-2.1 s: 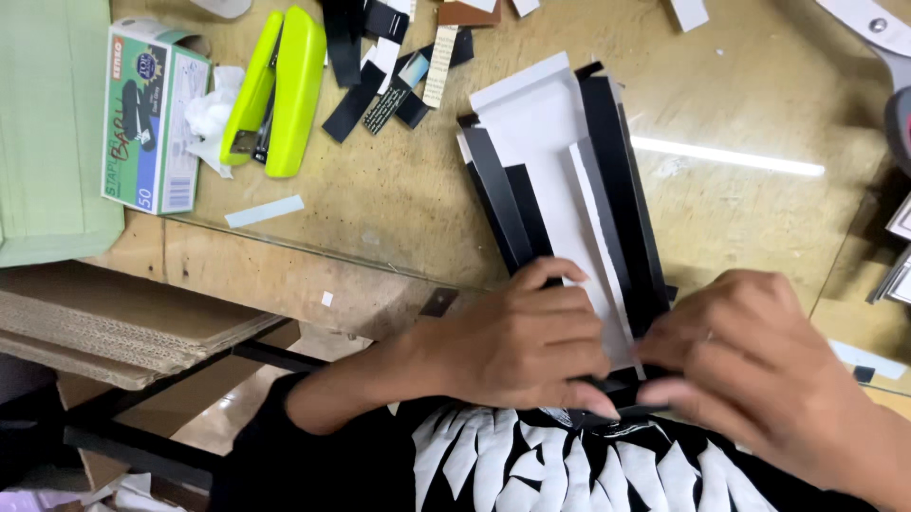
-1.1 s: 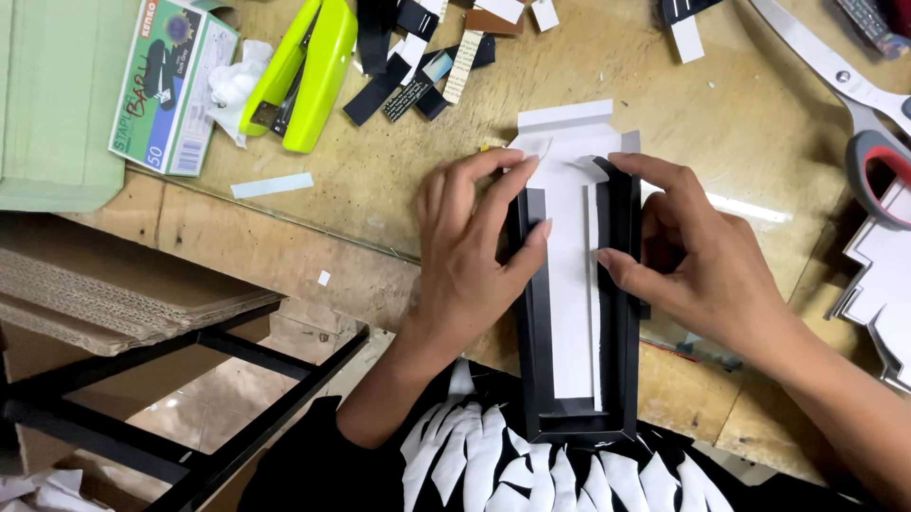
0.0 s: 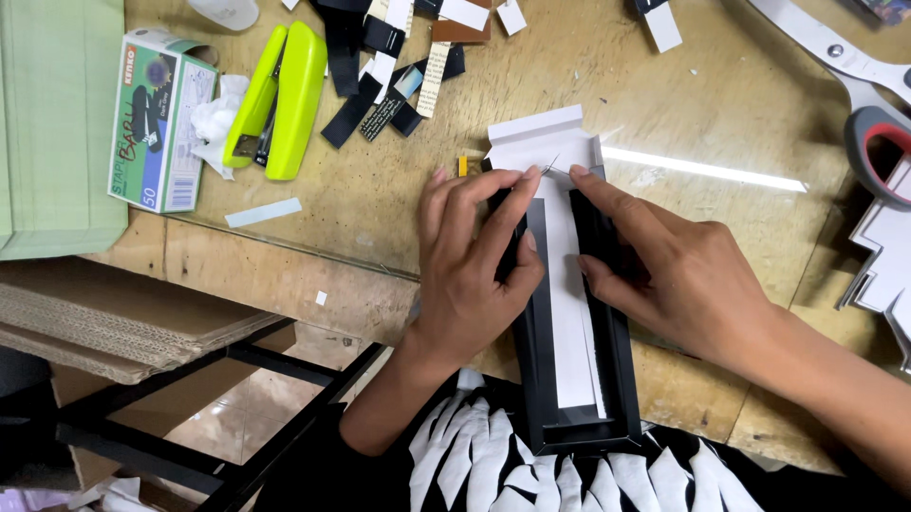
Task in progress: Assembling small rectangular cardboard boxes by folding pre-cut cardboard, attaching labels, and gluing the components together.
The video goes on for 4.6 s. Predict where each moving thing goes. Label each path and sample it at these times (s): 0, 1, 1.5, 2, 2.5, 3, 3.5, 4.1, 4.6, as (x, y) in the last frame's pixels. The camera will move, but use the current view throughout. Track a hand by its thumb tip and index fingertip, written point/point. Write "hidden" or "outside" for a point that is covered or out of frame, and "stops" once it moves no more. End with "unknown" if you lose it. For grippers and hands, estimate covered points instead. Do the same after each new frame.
black cardboard box tray: (567, 292) (572, 298) (570, 318) (573, 328) (584, 332) (583, 349) (624, 341) (630, 330) (622, 334)
left hand: (521, 229)/(536, 175) (523, 246)/(538, 186) (550, 230)/(546, 201) (550, 200)/(527, 215) (548, 208)/(508, 134) (538, 222)/(522, 207) (606, 206)/(620, 195) (608, 184)/(615, 198) (620, 206)/(623, 196)
right hand: (588, 263)/(583, 175) (558, 230)/(570, 158) (571, 230)/(568, 162) (585, 207)/(578, 187) (591, 219)/(607, 108) (591, 210)/(582, 195) (685, 211)/(681, 196) (709, 208)/(710, 202) (682, 226)/(684, 192)

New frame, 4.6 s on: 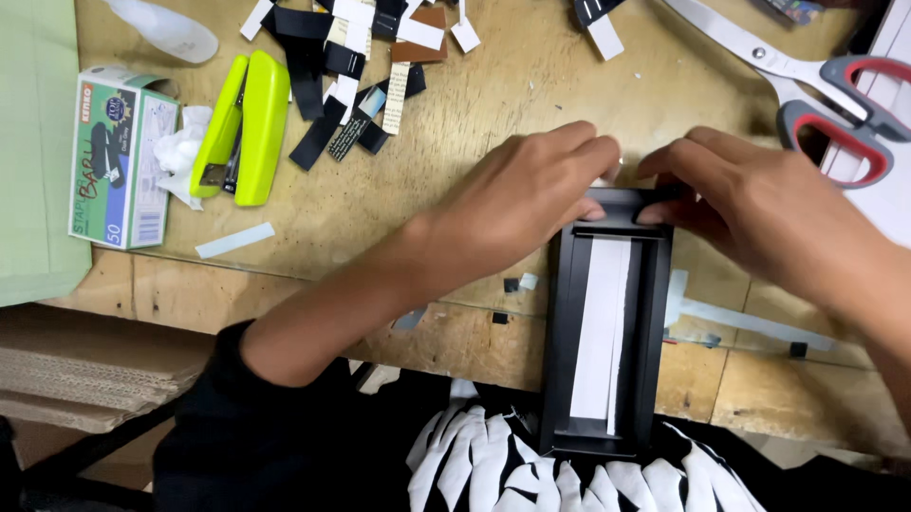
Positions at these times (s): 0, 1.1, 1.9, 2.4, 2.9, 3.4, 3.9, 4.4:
black cardboard box tray: (605, 324) (602, 331) (611, 328) (638, 208) (630, 203) stops
left hand: (590, 202)/(592, 192) (568, 197)/(580, 217) (567, 204)/(556, 201) (492, 303)/(498, 253) (520, 329)/(516, 288) (507, 284)/(487, 316) (540, 319)/(542, 273) (534, 311)/(542, 270)
right hand: (650, 216)/(648, 184) (659, 207)/(682, 223) (632, 199)/(637, 188) (639, 295)/(598, 253) (575, 312)/(599, 245) (582, 321)/(633, 239) (610, 295)/(664, 216) (614, 296)/(655, 226)

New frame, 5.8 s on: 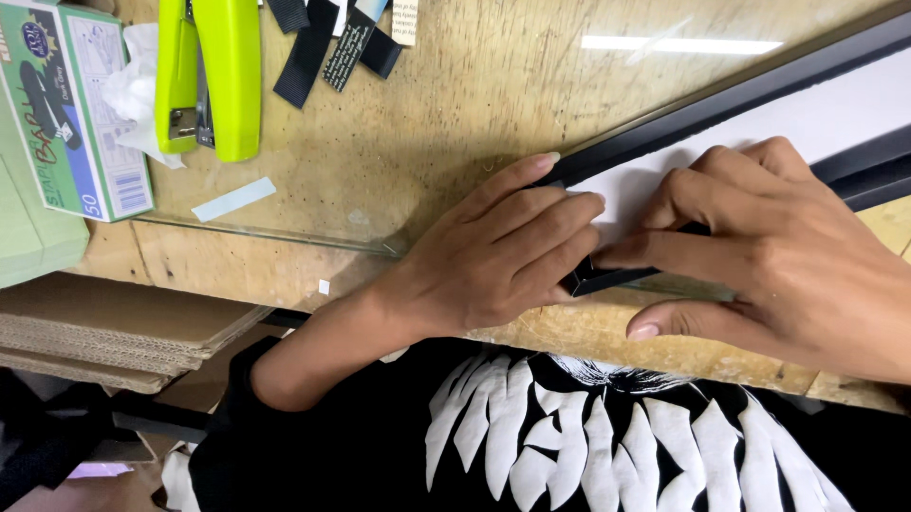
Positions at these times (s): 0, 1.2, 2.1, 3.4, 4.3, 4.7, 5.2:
black cardboard box tray: (769, 142) (783, 134) (795, 145) (730, 147) (683, 160) (688, 186) (696, 185)
left hand: (591, 301)/(588, 230) (590, 269)/(587, 257) (604, 286)/(633, 272) (678, 239)/(633, 138) (762, 283)/(771, 242) (774, 273)/(788, 273) (786, 302)/(785, 256)
right hand: (638, 334)/(604, 253) (604, 304)/(620, 237) (612, 321)/(621, 258) (806, 277)/(827, 268) (821, 256)/(802, 238) (835, 286)/(851, 251) (807, 329)/(839, 251)

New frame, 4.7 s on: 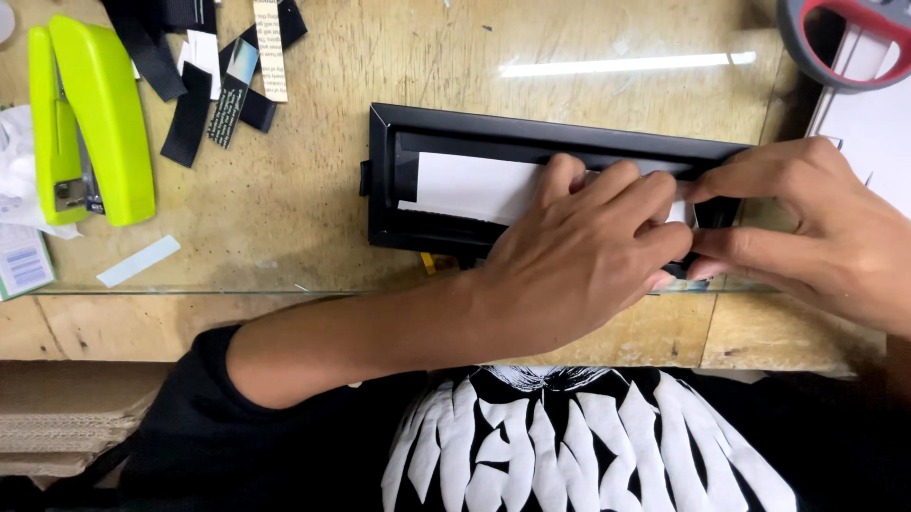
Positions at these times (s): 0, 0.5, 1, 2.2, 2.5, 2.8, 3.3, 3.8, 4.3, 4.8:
black cardboard box tray: (552, 192) (558, 191) (554, 188) outside hidden hidden hidden hidden hidden hidden
flat white die-cut cardboard sheet: (871, 121) (871, 121) (871, 121) (871, 121) (871, 121) (871, 121) (871, 121) (871, 121) hidden (633, 174)
left hand: (640, 257)/(643, 256) (657, 281)/(637, 241) (684, 267)/(644, 251) outside outside (483, 110)/(485, 75) (488, 94)/(496, 75) (493, 100)/(504, 84) (486, 81)/(505, 64) (402, 22)/outside
right hand: (690, 261)/(693, 230) (675, 302)/(685, 232) (701, 320)/(768, 173) unknown

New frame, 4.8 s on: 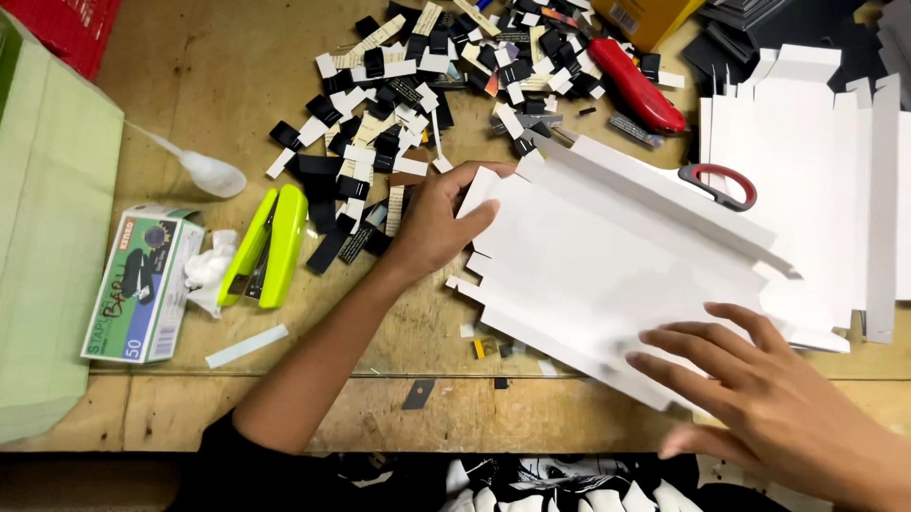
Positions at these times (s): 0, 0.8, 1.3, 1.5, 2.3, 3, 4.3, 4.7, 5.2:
flat white die-cut cardboard sheet: (619, 270) (591, 298) stops
paper strip with black ribbon tab: hidden (558, 29) (535, 158) (512, 181) (536, 235) (530, 229) (530, 234) (536, 237) (537, 235)
left hand: (493, 203)/(509, 167) (455, 166)/(463, 173) (494, 192)/(498, 168) (509, 205)/(500, 206) (532, 245)/(523, 228) (524, 234)/(512, 224) (523, 236)/(514, 227) (531, 245)/(525, 221) (529, 244)/(531, 228)
right hand: (655, 443)/(631, 353) (576, 66)/(571, 56) (573, 117)/(578, 120) (555, 176)/(558, 172) (564, 245)/(578, 214) (559, 241)/(575, 205) (554, 247)/(573, 213) (552, 253)/(579, 216) (558, 241)/(579, 196)

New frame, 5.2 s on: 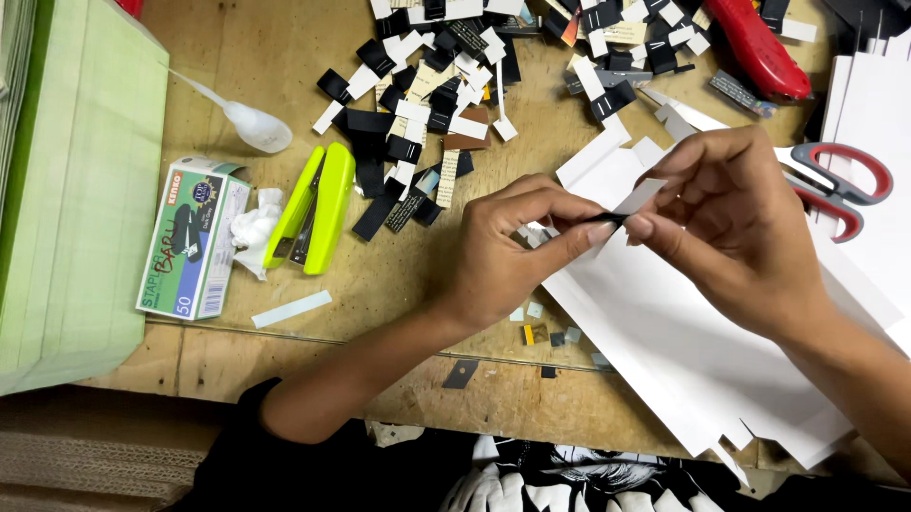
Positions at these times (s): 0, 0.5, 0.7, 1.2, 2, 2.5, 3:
paper strip with black ribbon tab: (611, 220) (613, 222) (613, 222) (609, 218) (533, 139) (538, 141) hidden
lime green stapler: (312, 208) (312, 208) (312, 208) (312, 208) (312, 208) (309, 227) (424, 113)
left hand: (601, 232)/(605, 213) (603, 235)/(602, 227) (603, 235)/(599, 229) (599, 233)/(597, 226) (529, 154)/(531, 149) (533, 148)/(530, 146) (509, 139)/(504, 160)
right hand: (634, 229)/(669, 176) (642, 223)/(648, 217) (640, 223)/(644, 216) (625, 234)/(629, 226) (629, 141)/(630, 118) (345, 218)/(303, 204) (449, 168)/(414, 105)

